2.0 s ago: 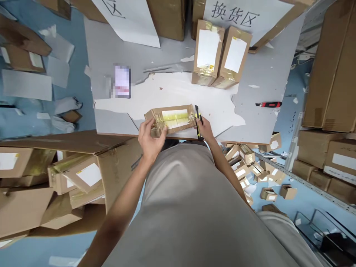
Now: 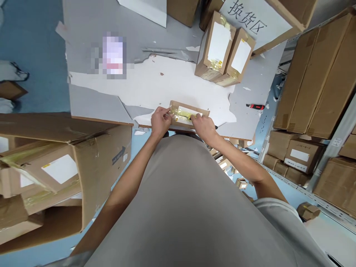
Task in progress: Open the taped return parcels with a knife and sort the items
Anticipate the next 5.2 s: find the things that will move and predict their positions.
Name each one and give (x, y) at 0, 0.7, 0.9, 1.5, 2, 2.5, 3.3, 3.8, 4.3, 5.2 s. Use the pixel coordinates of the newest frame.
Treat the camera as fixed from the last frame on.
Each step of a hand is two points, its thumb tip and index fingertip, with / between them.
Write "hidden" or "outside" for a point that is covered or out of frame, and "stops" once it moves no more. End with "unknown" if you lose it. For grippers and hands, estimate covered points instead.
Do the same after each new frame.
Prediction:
small taped cardboard parcel: (188, 116) (188, 116) (187, 116) (186, 116) (186, 117) (185, 117) (178, 115) (174, 111) (175, 109) (174, 108)
yellow and black utility knife: (194, 119) (198, 119) (198, 120) (211, 124) (215, 127) (219, 127) (213, 123) (212, 120) (203, 117) (197, 112)
left hand: (171, 115)/(172, 109) (173, 111)/(171, 108) (171, 109)/(169, 108) (170, 109)/(167, 108) (169, 109)/(167, 108) (169, 110)/(167, 109) (156, 106)/(154, 104) (155, 109)/(152, 107) (192, 118)/(198, 115) (191, 119)/(197, 113)
right hand: (198, 122)/(194, 120) (200, 123)/(193, 117) (200, 123)/(194, 119) (210, 128)/(203, 123) (217, 131)/(211, 128) (218, 131)/(212, 126) (203, 117)/(205, 125) (203, 115)/(203, 119) (200, 120)/(203, 112) (196, 118)/(201, 104)

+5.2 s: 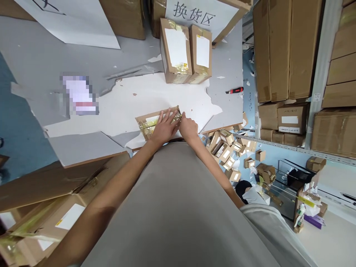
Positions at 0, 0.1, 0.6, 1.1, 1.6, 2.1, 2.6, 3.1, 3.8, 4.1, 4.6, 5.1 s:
small taped cardboard parcel: (159, 122) (158, 122) (160, 121) (160, 122) (162, 122) (161, 125) (161, 124) (163, 123) (168, 125) (161, 127) (171, 120) (176, 119)
yellow and black utility knife: (181, 119) (180, 119) (184, 127) (202, 118) (209, 115) stops
white foam wrapping bag: hidden hidden hidden hidden hidden hidden hidden hidden (171, 125) (164, 127) (172, 122) (176, 121)
left hand: (179, 127)/(183, 118) (179, 127)/(182, 120) (178, 127)/(179, 122) (175, 127)/(176, 118) (160, 126)/(161, 110) (159, 113)/(161, 108) (169, 117)/(164, 114) (169, 111)/(164, 115) (160, 126)/(161, 120) (162, 138)/(147, 124) (160, 128)/(152, 110) (164, 124)/(161, 109)
right hand: (184, 124)/(183, 109) (183, 125)/(183, 111) (187, 132)/(186, 128) (199, 121)/(201, 115) (181, 118)/(179, 113) (181, 118)/(176, 114) (174, 124)/(171, 120) (176, 128)/(178, 130) (184, 120)/(186, 124) (175, 123)/(175, 113) (189, 118)/(188, 111) (194, 113)/(194, 116)

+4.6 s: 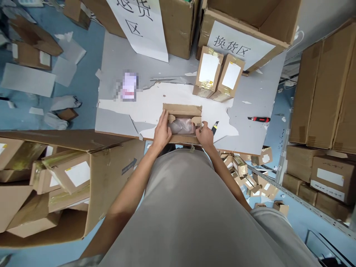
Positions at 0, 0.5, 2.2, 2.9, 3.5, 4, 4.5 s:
small taped cardboard parcel: (182, 125) (187, 126) (170, 119) (173, 119) stops
yellow and black utility knife: (215, 128) (215, 128) (215, 128) (202, 124) (189, 121) (184, 120) (196, 123)
left hand: (169, 128)/(169, 111) (175, 126)/(177, 113) (151, 114)/(149, 104) (187, 121)/(190, 116) (187, 128)/(192, 117) (185, 131)/(192, 120) (185, 132)/(191, 120)
right hand: (199, 128)/(202, 123) (206, 126)/(206, 129) (189, 121)/(187, 122) unknown

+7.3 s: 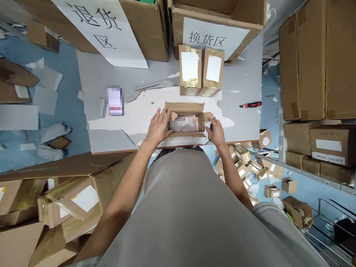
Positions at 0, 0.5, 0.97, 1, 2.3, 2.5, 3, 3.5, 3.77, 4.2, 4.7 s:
small taped cardboard parcel: (186, 122) (186, 121) (186, 123) (186, 123) (185, 125) (184, 124) (176, 122) (177, 125) (178, 126) (180, 126) (147, 107)
white foam wrapping bag: (184, 124) (186, 123) (185, 125) (185, 125) (183, 124) (183, 125) (180, 120) (177, 114) (175, 110) stops
left hand: (175, 131)/(172, 111) (176, 123)/(173, 110) (174, 122)/(167, 113) (174, 121)/(167, 113) (166, 133)/(164, 123) (171, 136)/(171, 129) (162, 130)/(163, 132) (162, 131)/(161, 126) (164, 131)/(161, 125) (156, 141)/(152, 125) (131, 127)/(127, 117)
right hand: (206, 126)/(207, 118) (199, 126)/(204, 116) (199, 128)/(203, 117) (199, 128)/(203, 117) (201, 134)/(201, 127) (196, 134)/(195, 129) (195, 130)/(193, 129) (193, 127)/(194, 121) (193, 125)/(196, 125) (214, 124)/(210, 124) (166, 122)/(170, 118)

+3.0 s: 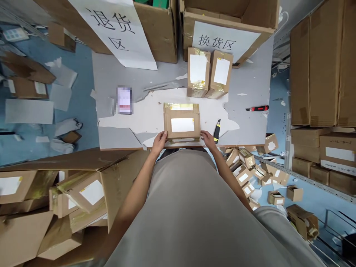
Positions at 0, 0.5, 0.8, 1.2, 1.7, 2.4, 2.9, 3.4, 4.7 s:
small taped cardboard parcel: (182, 122) (182, 126) (184, 127) (186, 128) (153, 107) (147, 105) (155, 106) (160, 104) (160, 97)
white foam wrapping bag: (186, 121) (183, 115) (181, 111) (181, 111) (181, 111) (181, 111) (181, 111) (181, 111) (203, 116)
left hand: (168, 130)/(168, 132) (168, 131)/(167, 126) (171, 132)/(168, 125) (163, 141)/(160, 126) (139, 125)/(136, 116) (131, 120)/(125, 108) (147, 118)/(142, 113) (157, 117)/(147, 111) (196, 128)/(194, 127)
right hand: (200, 131)/(198, 131) (198, 129)/(200, 123) (199, 127)/(201, 127) (220, 127)/(216, 126) (172, 122)/(176, 119) (164, 121)/(169, 109) (180, 118)/(179, 107) (183, 118)/(188, 117) (213, 130)/(211, 127)

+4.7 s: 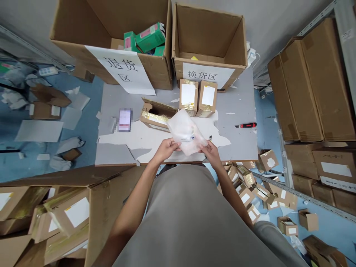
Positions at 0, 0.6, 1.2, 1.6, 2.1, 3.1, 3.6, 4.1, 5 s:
white foam wrapping bag: (186, 133) (173, 135) (151, 135) (128, 128) (148, 128) (138, 122) (147, 115) stops
orange card pack with colorful contents: (189, 136) (181, 138) (176, 140) (189, 146) (189, 145) (189, 144) (190, 144) (189, 146) (169, 135)
left hand: (183, 143)/(183, 143) (169, 140)/(170, 137) (153, 136)/(150, 138) (132, 129)/(129, 129) (164, 132)/(166, 127) (147, 138)/(152, 139) (152, 141)/(155, 137) (174, 144)/(178, 140) (164, 138)/(167, 138)
right hand: (200, 145)/(199, 142) (188, 148)/(190, 136) (185, 142)/(187, 144) (194, 140)/(198, 145) (171, 134)/(167, 126) (161, 127)/(156, 126) (194, 142)/(195, 136) (196, 148)/(195, 144) (181, 133)/(182, 131)

